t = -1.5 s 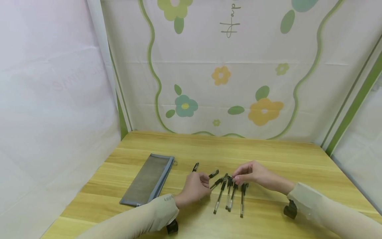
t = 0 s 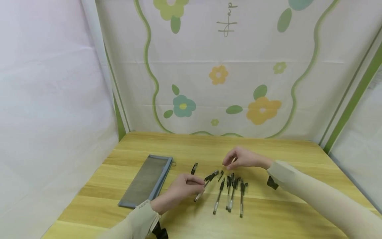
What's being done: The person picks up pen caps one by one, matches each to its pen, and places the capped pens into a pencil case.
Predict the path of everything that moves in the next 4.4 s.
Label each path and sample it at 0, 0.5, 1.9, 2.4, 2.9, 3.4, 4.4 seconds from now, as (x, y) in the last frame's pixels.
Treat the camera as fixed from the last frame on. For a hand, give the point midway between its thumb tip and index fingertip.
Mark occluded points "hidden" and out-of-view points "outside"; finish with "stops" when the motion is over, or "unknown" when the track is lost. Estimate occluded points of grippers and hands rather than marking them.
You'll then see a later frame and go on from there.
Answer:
clear pen with black grip: (204, 187) (204, 189) (198, 186) (205, 191) (210, 199) (211, 201) (211, 192)
clear pen cap with black clip: (221, 175) (222, 175) (238, 159) (246, 177) (239, 184) (234, 185) (230, 186)
left hand: (205, 188) (203, 192) (198, 188) (204, 193) (209, 201) (210, 202) (203, 192)
right hand: (226, 168) (222, 172) (242, 160) (251, 176) (243, 179) (238, 181) (234, 184)

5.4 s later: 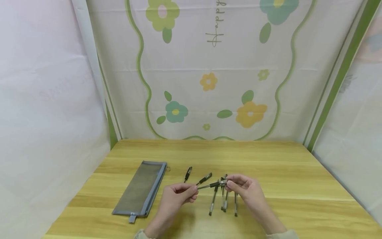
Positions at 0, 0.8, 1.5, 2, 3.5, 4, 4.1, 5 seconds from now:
clear pen with black grip: (205, 187) (205, 189) (208, 191) (208, 190) (208, 179) (205, 184) stops
clear pen cap with black clip: (223, 183) (222, 185) (225, 185) (225, 184) (221, 169) (216, 173) (215, 174) (212, 174)
right hand: (228, 184) (226, 187) (229, 186) (230, 185) (225, 168) (219, 172) (219, 172) (216, 173)

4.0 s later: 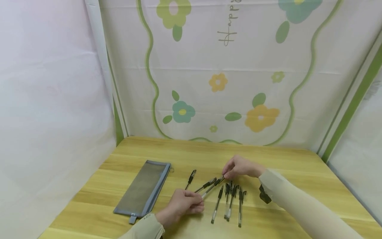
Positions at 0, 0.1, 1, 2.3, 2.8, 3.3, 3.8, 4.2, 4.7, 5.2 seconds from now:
clear pen with black grip: (217, 205) (217, 205) (217, 205) (217, 205) (217, 205) (217, 202) (215, 201) (216, 201) (216, 200) (214, 196)
left hand: (202, 201) (201, 201) (199, 200) (211, 198) (220, 205) (213, 207) (213, 208) (213, 210) (213, 208) (212, 205)
right hand: (225, 178) (224, 178) (221, 178) (240, 172) (243, 183) (247, 186) (248, 188) (247, 188) (242, 186) (234, 181)

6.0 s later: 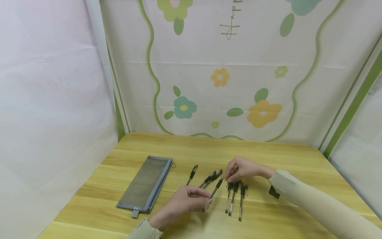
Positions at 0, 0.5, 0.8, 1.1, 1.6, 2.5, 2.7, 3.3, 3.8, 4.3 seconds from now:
clear pen with black grip: (213, 195) (212, 189) (212, 188) (212, 188) (209, 189) (205, 185) (205, 186) (207, 187) (211, 191) (213, 194)
clear pen cap with black clip: (229, 183) (227, 183) (227, 182) (226, 182) (222, 173) (241, 172) (245, 177) (239, 181) stops
left hand: (210, 202) (207, 197) (207, 197) (207, 197) (205, 196) (201, 193) (201, 194) (202, 196) (204, 198) (205, 199)
right hand: (228, 182) (226, 182) (226, 182) (226, 183) (226, 175) (247, 173) (249, 177) (242, 180) stops

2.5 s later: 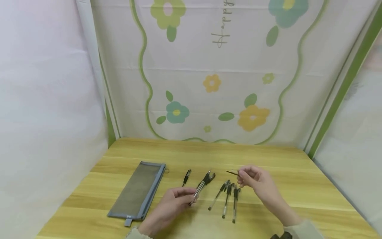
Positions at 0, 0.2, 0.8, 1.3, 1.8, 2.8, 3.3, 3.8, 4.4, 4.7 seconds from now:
clear pen with black grip: (200, 189) (200, 189) (202, 191) (206, 194) (208, 197) (209, 198) (209, 193) stops
clear pen cap with black clip: (235, 174) (238, 178) (233, 183) (231, 183) (230, 183) (227, 188) (228, 186) (227, 188) stops
left hand: (196, 196) (196, 197) (197, 200) (200, 201) (200, 203) (200, 204) (199, 199) stops
right hand: (240, 175) (242, 179) (236, 182) (235, 183) (234, 183) (230, 186) (231, 186) (230, 189) stops

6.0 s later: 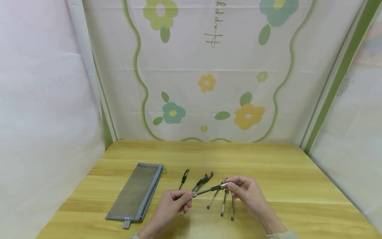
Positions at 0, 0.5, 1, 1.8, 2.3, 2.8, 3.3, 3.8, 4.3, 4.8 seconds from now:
clear pen with black grip: (206, 191) (206, 189) (210, 187) (210, 183) (209, 186) (209, 187) (210, 183) stops
clear pen cap with black clip: (224, 186) (223, 184) (226, 179) (221, 175) (219, 176) stops
left hand: (194, 198) (194, 196) (200, 197) (199, 197) (201, 199) (200, 200) (202, 197) (210, 202) (217, 199) (217, 201)
right hand: (227, 186) (227, 186) (231, 178) (224, 173) (221, 175) (220, 176) (228, 170) (242, 175) (242, 176) (242, 178)

